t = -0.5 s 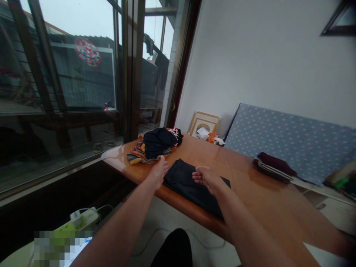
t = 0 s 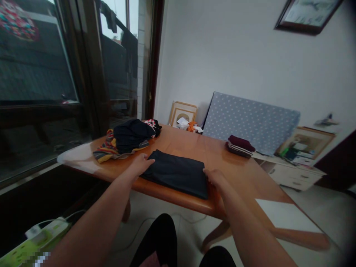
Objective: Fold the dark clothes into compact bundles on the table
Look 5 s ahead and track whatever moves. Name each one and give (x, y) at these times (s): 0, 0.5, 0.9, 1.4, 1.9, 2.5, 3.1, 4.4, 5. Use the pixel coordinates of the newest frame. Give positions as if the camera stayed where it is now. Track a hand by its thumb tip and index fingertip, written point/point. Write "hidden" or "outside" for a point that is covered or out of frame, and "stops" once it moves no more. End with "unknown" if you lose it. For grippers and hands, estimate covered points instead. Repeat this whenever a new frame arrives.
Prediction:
dark trousers: (178, 173) (198, 177) (214, 183) (215, 182) (215, 182) (214, 181) (211, 181) (213, 183) (210, 182)
left hand: (154, 161)/(151, 159) (169, 169)/(171, 163) (181, 161)/(182, 161) (189, 170)/(188, 164) (177, 160)/(178, 158) (182, 166)/(184, 161) (182, 163)/(183, 162) (185, 160)/(184, 159) (181, 153)/(183, 157)
right hand: (205, 171)/(207, 174) (220, 173)/(221, 176) (236, 180)/(236, 177) (216, 188)/(216, 181) (187, 193)/(188, 179) (191, 182)/(187, 180) (184, 169)/(184, 172) (181, 181)/(182, 171) (203, 175)/(201, 171)

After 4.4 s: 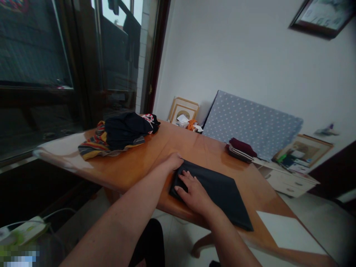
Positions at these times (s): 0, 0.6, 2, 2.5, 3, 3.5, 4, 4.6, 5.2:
left hand: (183, 162)/(182, 161) (180, 154)/(182, 159) (195, 180)/(189, 166) (201, 175)/(199, 168) (203, 180)/(198, 169) (204, 180)/(198, 169) (207, 182)/(200, 172) (205, 194)/(198, 177) (205, 194)/(198, 178)
right hand: (177, 188)/(179, 176) (203, 183)/(201, 177) (223, 181)/(226, 177) (208, 174)/(208, 169) (203, 177)/(206, 170) (229, 184)/(234, 181) (232, 188)/(233, 185) (226, 208)/(233, 197) (248, 218)/(251, 210)

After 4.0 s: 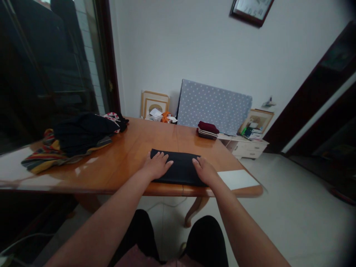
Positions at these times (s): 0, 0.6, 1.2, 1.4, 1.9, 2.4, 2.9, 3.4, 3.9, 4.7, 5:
left hand: (173, 162)/(169, 157) (173, 171)/(167, 161) stops
right hand: (194, 161)/(196, 159) (190, 177)/(197, 169) (207, 179)/(211, 174) (202, 181)/(204, 172) (213, 188)/(212, 182) (206, 184)/(210, 180) (213, 186)/(212, 182) (219, 188)/(215, 184) (214, 187)/(211, 181) (208, 169)/(209, 176) (203, 166)/(207, 172)

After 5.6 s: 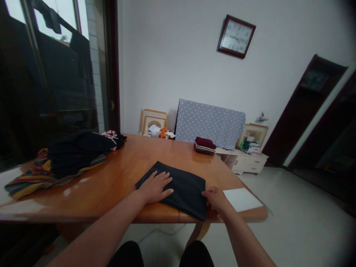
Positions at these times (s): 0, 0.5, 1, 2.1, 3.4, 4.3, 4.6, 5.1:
left hand: (173, 191)/(174, 181) (174, 183)/(174, 178) (181, 177)/(181, 174) (178, 162)/(181, 163) (168, 176)/(164, 170) (174, 179)/(169, 172) stops
right hand: (204, 193)/(207, 196) (203, 190)/(207, 196) (201, 191)/(206, 196) (204, 189)/(206, 193) (198, 184)/(202, 179) (184, 179)/(188, 172) (181, 177)/(185, 172) (180, 183)/(185, 176)

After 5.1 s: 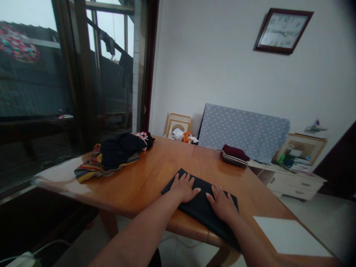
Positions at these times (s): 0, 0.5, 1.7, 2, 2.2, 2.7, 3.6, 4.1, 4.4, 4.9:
dark trousers: (200, 203) (200, 203) (200, 203) (200, 203) (200, 203) (200, 203) (205, 199) (198, 194) (190, 190) (186, 194)
left hand: (202, 189)/(196, 179) (203, 188)/(198, 179) (215, 195)/(210, 185) (213, 209)/(209, 196) (209, 218)/(207, 202) (204, 223)/(204, 208) unknown
right hand: (208, 194)/(213, 187) (220, 190)/(220, 185) (215, 189)/(214, 183) (215, 190)/(214, 184) (214, 190)/(214, 184) (230, 190)/(232, 189) (234, 209)/(235, 212) (225, 189)/(228, 191) (207, 180)/(209, 180) (187, 178)/(190, 178)

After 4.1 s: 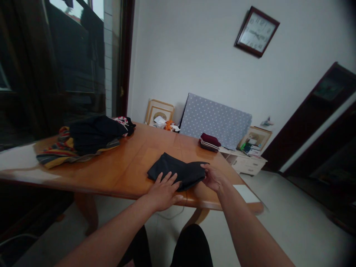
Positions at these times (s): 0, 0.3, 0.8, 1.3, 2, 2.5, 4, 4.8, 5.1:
dark trousers: (179, 172) (172, 170) (167, 173) (165, 172) (168, 170) (172, 172) (192, 178) stops
left hand: (182, 197)/(181, 184) (181, 194)/(181, 185) (157, 176)/(159, 170) (151, 171)/(156, 166) (152, 173)/(156, 165) (158, 173)/(160, 169) (194, 170)/(196, 170) (193, 174)/(196, 175) (193, 176)/(196, 176)
right hand: (201, 166)/(203, 167) (187, 160)/(189, 160) (170, 160)/(173, 159) (172, 159)/(171, 160) (178, 170)/(180, 179) (182, 176)/(182, 174) (205, 182)/(206, 177) (208, 181)/(207, 181) (207, 181)/(208, 178)

